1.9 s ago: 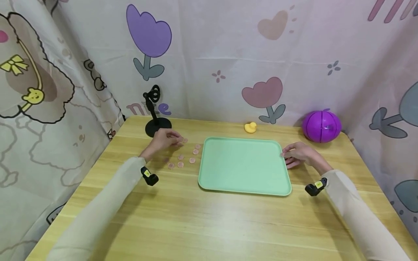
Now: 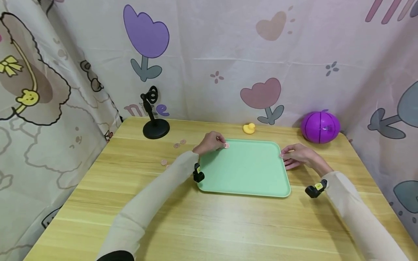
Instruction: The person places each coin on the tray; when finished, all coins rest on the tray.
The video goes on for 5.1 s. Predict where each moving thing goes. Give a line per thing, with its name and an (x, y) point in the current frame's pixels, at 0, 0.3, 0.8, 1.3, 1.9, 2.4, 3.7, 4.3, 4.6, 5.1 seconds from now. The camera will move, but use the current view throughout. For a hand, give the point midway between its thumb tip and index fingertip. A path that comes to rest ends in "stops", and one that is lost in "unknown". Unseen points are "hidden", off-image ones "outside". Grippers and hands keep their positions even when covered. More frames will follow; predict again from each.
pink coin: (176, 146) (176, 146) (176, 146) (176, 146) (176, 146) (177, 146) (213, 143) (218, 146) stops
left hand: (222, 145) (223, 146) (222, 144) (197, 132) (173, 142) (172, 145) (208, 140) (215, 145) stops

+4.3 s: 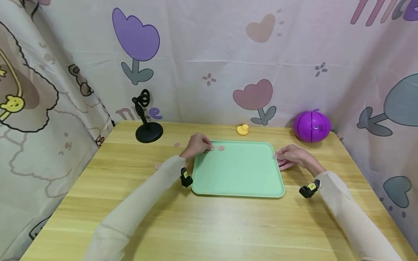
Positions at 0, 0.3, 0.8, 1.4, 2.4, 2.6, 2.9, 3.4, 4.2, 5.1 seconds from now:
pink coin: (177, 144) (177, 144) (177, 144) hidden (177, 146) (181, 147) (191, 144) (208, 146) (221, 155) (221, 155)
left hand: (208, 147) (208, 147) (206, 145) (182, 136) (172, 146) (174, 146) (185, 144) (202, 146) (217, 154) (212, 146)

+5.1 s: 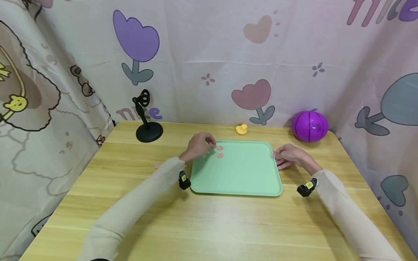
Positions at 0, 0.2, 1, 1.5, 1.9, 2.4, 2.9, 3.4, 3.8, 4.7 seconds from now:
pink coin: (190, 150) (190, 150) (190, 150) (189, 149) (188, 149) (186, 148) (187, 147) (197, 146) (207, 152) (210, 154)
left hand: (211, 146) (200, 137) (184, 149) (184, 147) (182, 147) (179, 150) (181, 147) (192, 144) (202, 151) (205, 150)

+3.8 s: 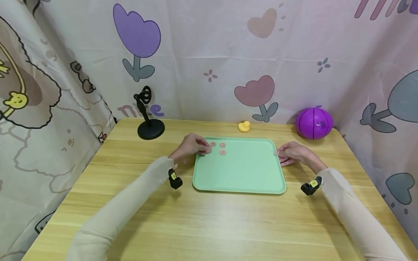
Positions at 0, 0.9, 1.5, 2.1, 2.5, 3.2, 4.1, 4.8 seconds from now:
pink coin: (159, 163) (159, 163) (159, 163) (159, 163) (159, 161) (166, 153) (207, 151) (222, 160)
left hand: (205, 148) (208, 148) (183, 142) (154, 162) (154, 162) (161, 154) (202, 151) (217, 160)

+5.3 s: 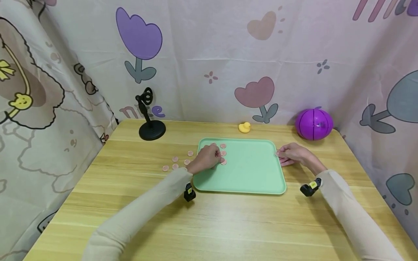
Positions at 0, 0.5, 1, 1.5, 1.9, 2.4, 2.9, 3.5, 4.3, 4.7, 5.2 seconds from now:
pink coin: (190, 153) (190, 153) (190, 153) (190, 153) (189, 153) (188, 152) (187, 151) (194, 146) (211, 157) (212, 160) (212, 161)
left hand: (217, 161) (215, 152) (193, 141) (187, 153) (185, 154) (184, 153) (182, 150) (188, 145) (207, 157) (208, 159) (206, 155)

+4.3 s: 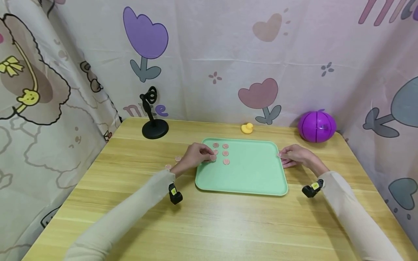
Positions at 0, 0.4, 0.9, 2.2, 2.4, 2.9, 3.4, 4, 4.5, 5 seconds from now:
pink coin: (178, 159) (178, 159) (178, 159) (178, 159) (177, 159) (182, 155) (196, 153) (214, 159) (224, 167) (226, 170)
left hand: (209, 157) (211, 159) (208, 154) (174, 158) (173, 159) (177, 153) (189, 152) (207, 158) (219, 167) (222, 171)

